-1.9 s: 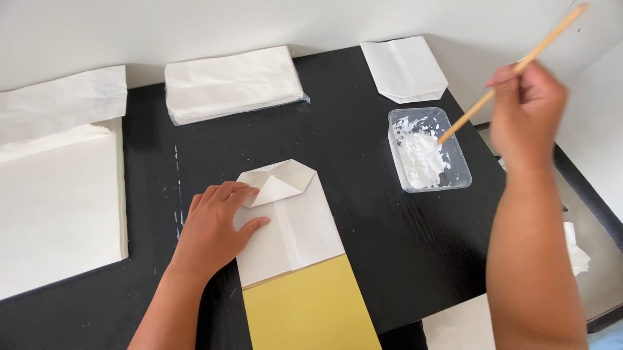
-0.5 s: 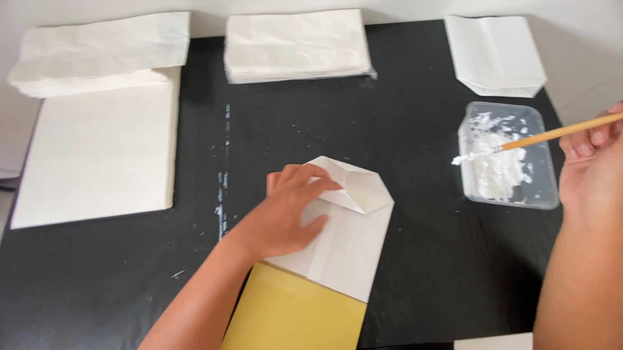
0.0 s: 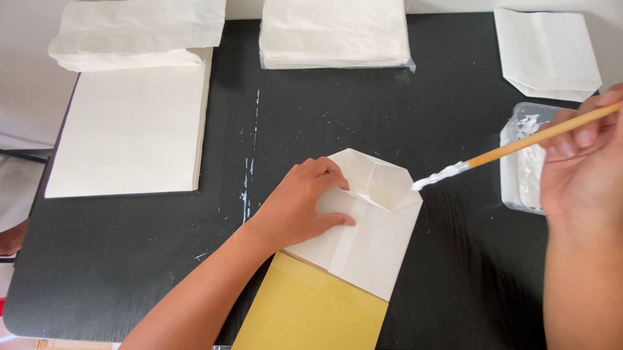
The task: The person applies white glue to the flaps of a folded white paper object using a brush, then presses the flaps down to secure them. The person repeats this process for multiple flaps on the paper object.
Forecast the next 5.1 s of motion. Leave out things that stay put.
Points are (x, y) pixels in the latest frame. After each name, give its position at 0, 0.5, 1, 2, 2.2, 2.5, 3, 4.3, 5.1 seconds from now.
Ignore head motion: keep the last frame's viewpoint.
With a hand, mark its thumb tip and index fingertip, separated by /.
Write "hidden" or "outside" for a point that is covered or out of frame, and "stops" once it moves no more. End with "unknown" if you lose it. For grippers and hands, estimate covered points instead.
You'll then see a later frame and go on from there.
wooden-handled glue brush: (533, 139) (487, 140) (454, 149) (456, 149) (454, 148) (459, 150) (461, 147) (466, 147) (470, 148)
folded white paper bag with yellow card insert: (343, 251) (358, 252) (356, 237) stops
left hand: (351, 223)/(346, 194) (367, 224)/(360, 193) (387, 270)/(369, 211) (387, 270)/(370, 214) (382, 268)/(370, 216) (383, 268)/(370, 217) (383, 270)/(370, 217) (383, 269)/(370, 218) (383, 276)/(371, 219)
right hand: (619, 90)/(599, 108) (572, 114)/(543, 129) (491, 131)/(471, 144) (478, 133)/(458, 151) (483, 130)/(466, 145) (485, 134)/(466, 150) (486, 132)/(468, 146) (475, 138)/(456, 152) (488, 134)/(466, 153)

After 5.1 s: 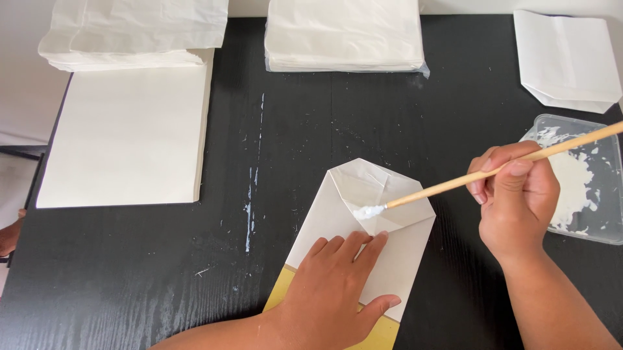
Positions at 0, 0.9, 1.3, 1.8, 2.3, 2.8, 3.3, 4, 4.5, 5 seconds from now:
wooden-handled glue brush: (494, 169) (501, 170) (496, 166) (494, 179) (496, 182) (502, 188) (506, 193) (513, 191) (509, 195) (511, 182)
right hand: (517, 157)/(489, 173) (525, 150)/(497, 174) (522, 146)/(498, 170) (498, 160)/(487, 181) (494, 178)/(487, 180) (503, 181)/(497, 186) (511, 191)/(500, 193) (547, 179)/(530, 188) (529, 187)/(517, 195) (543, 161)/(530, 178)

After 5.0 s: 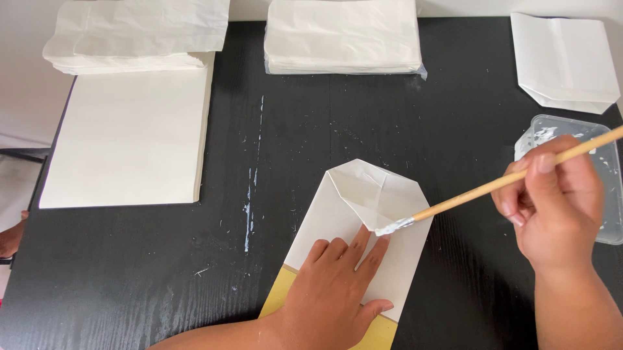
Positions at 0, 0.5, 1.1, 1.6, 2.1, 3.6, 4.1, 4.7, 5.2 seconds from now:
wooden-handled glue brush: (506, 180) (506, 164) (505, 162) (487, 162) (493, 163) (533, 246) (512, 269) (511, 277) (520, 284)
folded white paper bag with yellow card insert: (363, 258) (363, 258) (363, 258) (363, 258) (363, 258) (354, 271) (350, 268) stops
left hand: (391, 307)/(384, 239) (393, 305)/(383, 247) (390, 307)/(378, 247) (390, 305)/(380, 246) (390, 308)/(379, 245) (366, 228)/(364, 203) (367, 224)/(371, 213) stops
right hand: (537, 158)/(525, 176) (533, 138)/(516, 159) (523, 138)/(506, 163) (495, 142)/(484, 167) (500, 140)/(492, 165) (573, 253)/(556, 253) (532, 273)/(519, 273) (522, 277)/(510, 280) (534, 286)/(528, 289)

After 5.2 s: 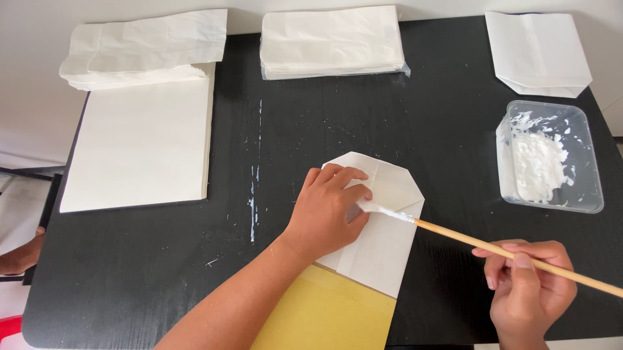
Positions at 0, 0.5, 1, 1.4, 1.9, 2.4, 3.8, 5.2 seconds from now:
wooden-handled glue brush: (506, 253) (502, 259) (506, 267) (515, 279) (521, 299) (524, 290) outside (569, 186)
left hand: (366, 209)/(368, 201) (366, 215)/(368, 200) (365, 214)/(368, 199) (365, 210)/(368, 199) (365, 211)/(368, 200) (365, 208)/(369, 199) (362, 211)/(363, 188) (338, 194)/(339, 170)
right hand: (519, 253)/(514, 257) (507, 256)/(496, 258) (504, 262)/(498, 263) (517, 276)/(512, 272) (489, 282)/(490, 277) (503, 276)/(503, 271) outside outside/(602, 284)

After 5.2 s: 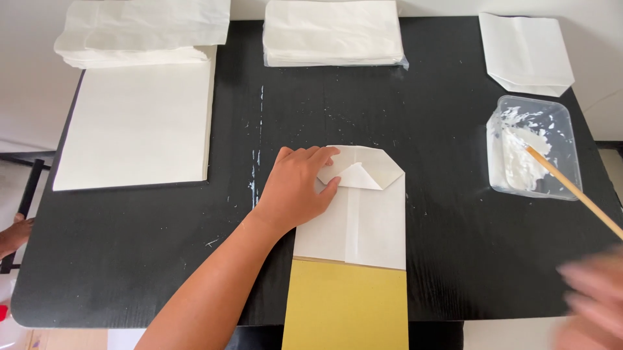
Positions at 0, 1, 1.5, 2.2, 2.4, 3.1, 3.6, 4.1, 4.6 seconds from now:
left hand: (335, 179)/(337, 156) (323, 180)/(325, 162) (319, 179)/(324, 163) (322, 177)/(333, 168) (323, 175)/(333, 158) (334, 185)/(336, 171) (340, 199)/(337, 171) (320, 209)/(319, 184) (328, 202)/(326, 169)
right hand: (600, 297)/(574, 267) (347, 210)/(339, 183) (346, 195)/(340, 164) (361, 194)/(352, 174) (360, 195)/(353, 175) (364, 193)/(355, 178) (377, 200)/(372, 189) stops

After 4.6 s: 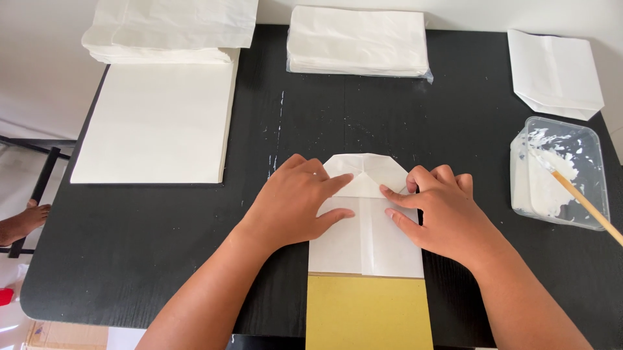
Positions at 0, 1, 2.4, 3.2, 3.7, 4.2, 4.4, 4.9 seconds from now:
left hand: (348, 214)/(347, 179) (356, 219)/(360, 180) (347, 202)/(328, 198) (351, 212)/(350, 192) (344, 201)/(350, 181) (366, 224)/(364, 181) (365, 227)/(364, 181) (366, 215)/(368, 183)
right hand: (393, 216)/(389, 204) (383, 199)/(367, 185) (387, 209)/(377, 196) (389, 195)/(381, 180) (384, 207)/(377, 187) (383, 215)/(378, 192) (403, 207)/(398, 198) (543, 297)/outside

